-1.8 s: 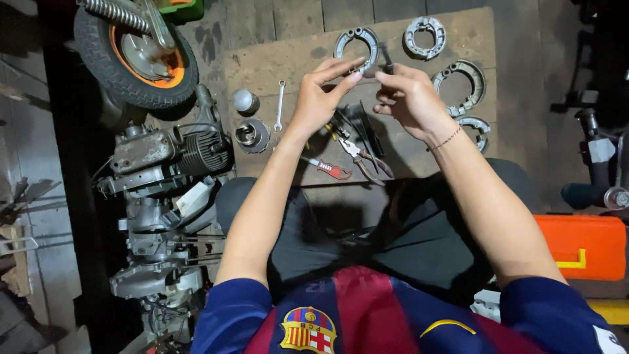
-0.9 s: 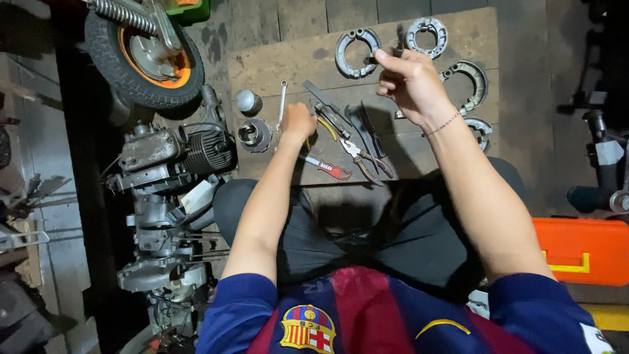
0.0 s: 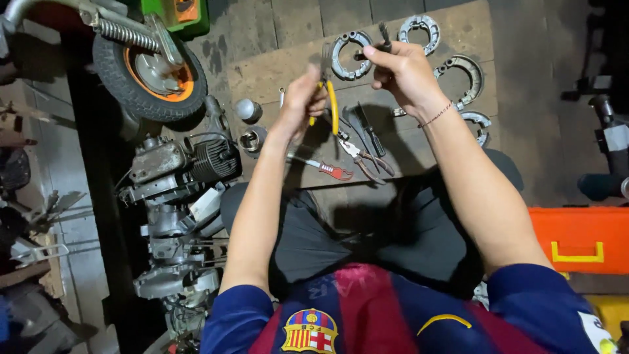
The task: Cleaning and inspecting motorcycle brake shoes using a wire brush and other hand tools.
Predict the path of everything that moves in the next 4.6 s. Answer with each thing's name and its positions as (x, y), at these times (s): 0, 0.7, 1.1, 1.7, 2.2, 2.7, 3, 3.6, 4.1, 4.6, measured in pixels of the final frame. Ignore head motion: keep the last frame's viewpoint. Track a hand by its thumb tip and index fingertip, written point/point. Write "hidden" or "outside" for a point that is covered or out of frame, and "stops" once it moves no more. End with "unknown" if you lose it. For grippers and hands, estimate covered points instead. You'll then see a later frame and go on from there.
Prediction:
yellow-handled needle-nose pliers: (325, 93) (311, 97) (295, 100) (268, 104) (267, 112) (252, 114) (255, 114) (249, 114) (201, 101) (214, 97)
small black wire brush: (385, 41) (388, 57) (386, 58) (384, 68) (381, 76) (380, 78) (381, 78) (379, 76) (369, 85) (366, 84)
small dark bolt: (359, 56) (361, 68) (363, 71) (361, 78) (357, 84) (356, 85) (354, 84) (352, 82) (340, 66) (342, 66)
left hand: (320, 81)/(323, 90) (332, 102)/(336, 89) (316, 83)/(334, 85) (338, 115)/(338, 115) (342, 119)/(333, 110) (337, 119)/(335, 121) (337, 116)/(330, 111) (337, 113)/(329, 106) (329, 105)/(317, 99) (330, 106)/(320, 102)
right hand: (368, 51)/(368, 60) (375, 68)/(369, 67) (372, 65)/(376, 73) (371, 75)/(374, 83) (372, 87)/(372, 95) (374, 86)/(373, 92) (376, 86)/(378, 92) (370, 80)/(376, 87) (366, 90)/(372, 98) (362, 89)/(368, 98)

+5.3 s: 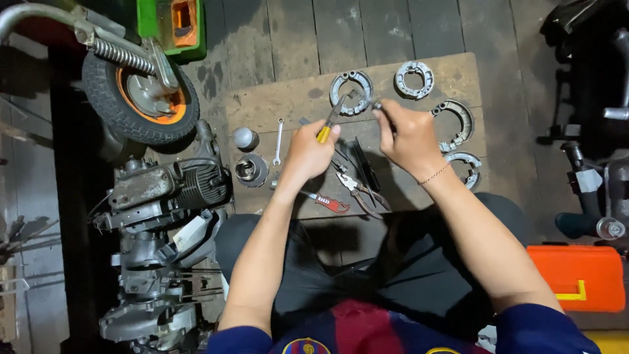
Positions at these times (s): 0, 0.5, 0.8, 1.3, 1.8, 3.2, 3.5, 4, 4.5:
yellow-handled needle-nose pliers: (330, 120) (332, 120) (333, 119) (333, 118) (332, 116) (311, 104) (316, 105) stops
small black wire brush: (381, 110) (386, 111) (391, 95) (409, 81) (404, 85) hidden hidden hidden hidden
small dark bolt: (350, 93) (352, 92) (355, 92) (353, 90) (352, 88) (327, 66) (333, 69) (333, 69) (329, 72)
left hand: (340, 131)/(326, 126) (339, 131)/(332, 127) (340, 132)/(335, 129) (342, 131)/(332, 127) (341, 130)/(331, 126) (323, 114)/(314, 111) (327, 114)/(324, 111) (327, 115)/(326, 116) (320, 116)/(318, 116)
right hand: (379, 114)/(377, 111) (382, 109)/(380, 105) (386, 104)/(386, 105) (395, 96)/(394, 99) (394, 96)/(393, 105) (352, 192)/(353, 186) (354, 189)/(353, 186) (343, 205)/(347, 191) (346, 203)/(347, 196)

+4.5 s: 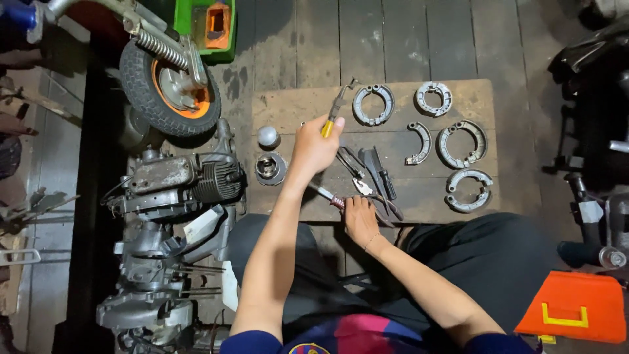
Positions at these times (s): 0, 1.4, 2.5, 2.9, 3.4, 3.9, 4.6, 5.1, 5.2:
yellow-handled needle-nose pliers: (332, 116) (327, 118) (340, 136) (342, 143) (344, 147) (342, 144) (342, 142) (325, 136) (336, 138)
red-handled wire brush: (327, 195) (407, 102) (405, 115) (410, 126) (408, 134) (409, 123) (399, 130) (401, 122) (398, 125)
small dark bolt: (352, 84) (342, 86) (352, 111) (355, 119) hidden hidden (356, 117) (337, 105) (350, 110)
left hand: (339, 123)/(336, 124) (335, 125)/(335, 136) (347, 142)/(338, 144) (350, 151)/(347, 157) (351, 156)/(350, 162) (348, 148)/(346, 156) (344, 146)/(344, 155) (337, 140)/(335, 146) (343, 143)/(343, 148)
right hand: (349, 213)/(351, 206) (404, 131)/(413, 134) (411, 137)/(420, 141) (408, 151)/(421, 153) (417, 152)/(428, 180) (413, 143)/(426, 174) (404, 144)/(421, 177) stops

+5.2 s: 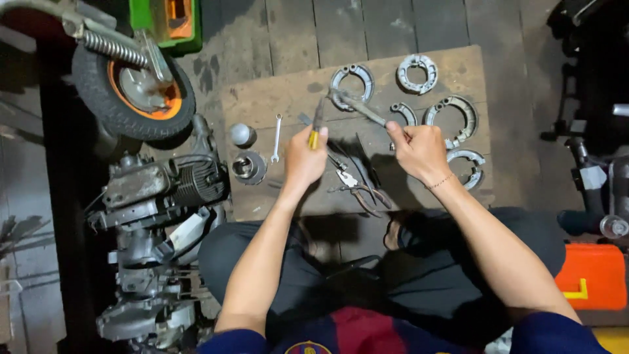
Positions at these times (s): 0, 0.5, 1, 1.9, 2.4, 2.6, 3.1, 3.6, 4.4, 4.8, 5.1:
red-handled wire brush: (371, 115) (379, 110) (366, 124) (370, 120) (377, 111) (371, 115) (384, 104) (377, 111) (378, 109) (367, 128) (366, 123)

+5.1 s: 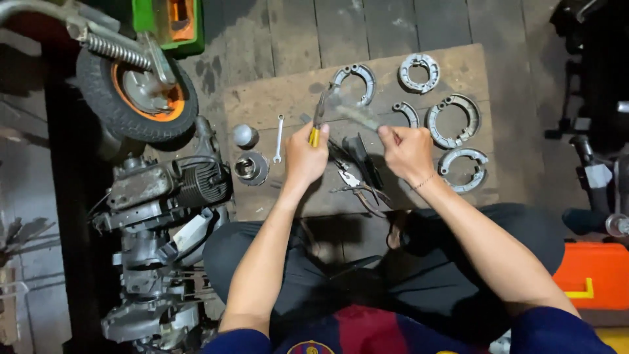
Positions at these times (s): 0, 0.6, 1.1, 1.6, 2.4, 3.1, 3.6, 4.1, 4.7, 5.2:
yellow-handled needle-nose pliers: (317, 125) (305, 121) (313, 124) (309, 122) (312, 121) (320, 125) (307, 122) (309, 122) (307, 121) (312, 125)
red-handled wire brush: (367, 121) (374, 105) (370, 119) (365, 112) (371, 100) (374, 110) (373, 102) (381, 105) (367, 114) (374, 113)
small dark bolt: (330, 89) (316, 82) (326, 89) (321, 85) (318, 85) (329, 91) (317, 83) (321, 86) (318, 83) (324, 88)
left hand: (325, 127)/(327, 131) (317, 123)/(320, 137) (319, 124)/(321, 140) (317, 125)/(318, 138) (325, 126)/(316, 140) (331, 126)/(319, 145) (317, 124)/(317, 140) (316, 122)/(319, 134) (316, 124)/(319, 134) (320, 124)/(321, 139)
right hand: (382, 121)/(399, 153) (392, 117)/(407, 151) (388, 118)/(405, 151) (386, 119)/(404, 151) (389, 105)/(417, 128) (389, 110)/(417, 135) (391, 109)/(414, 141) (396, 113)/(412, 147) (382, 121)/(403, 152) (386, 120)/(406, 149)

